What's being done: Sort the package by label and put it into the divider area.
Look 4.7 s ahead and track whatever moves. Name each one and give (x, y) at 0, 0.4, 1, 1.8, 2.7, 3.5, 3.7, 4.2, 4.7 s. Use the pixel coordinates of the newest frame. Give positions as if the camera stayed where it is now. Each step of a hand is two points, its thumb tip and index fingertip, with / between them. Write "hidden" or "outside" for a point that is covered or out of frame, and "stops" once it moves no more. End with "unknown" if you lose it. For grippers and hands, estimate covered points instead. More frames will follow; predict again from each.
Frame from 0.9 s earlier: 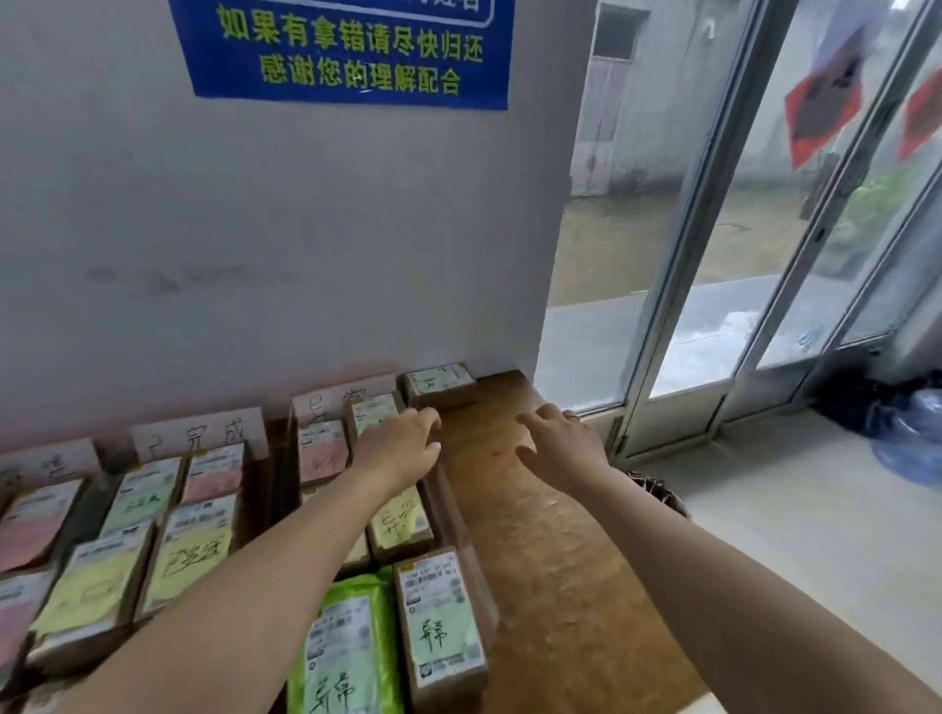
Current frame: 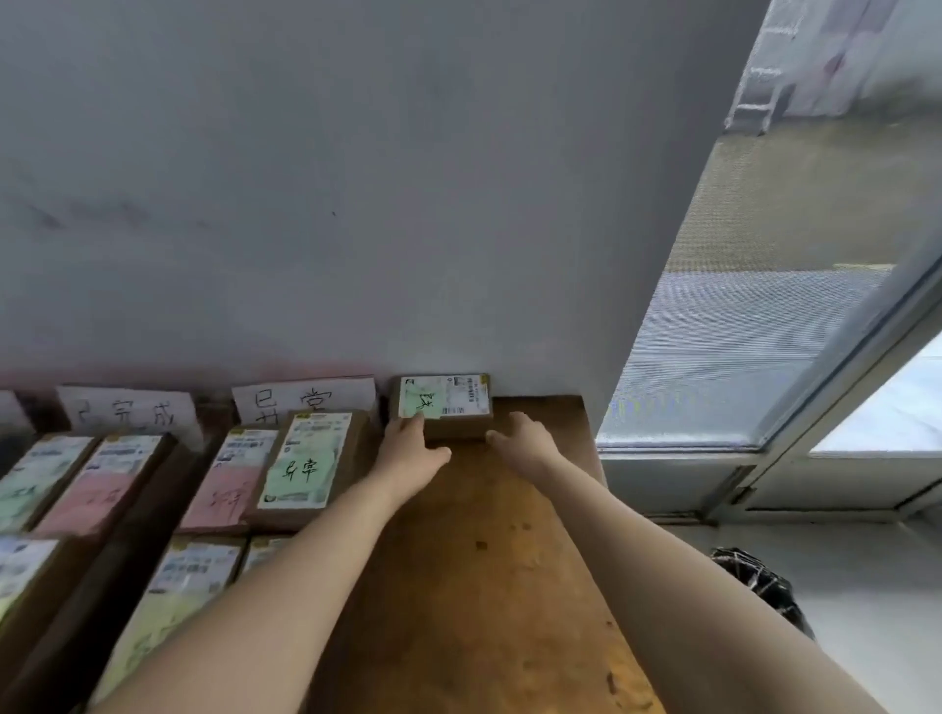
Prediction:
small cardboard box with green sticky note: (443, 403) (448, 403) (475, 394) outside outside outside outside outside (21, 458)
left hand: (448, 446)/(421, 406) (426, 439)/(408, 400) (472, 418)/(403, 363) outside outside outside outside outside outside
right hand: (488, 430)/(513, 411) (472, 395)/(487, 400) (501, 370)/(507, 370) outside outside outside/(17, 542) outside/(28, 530) outside/(28, 439) (16, 449)/(38, 460)

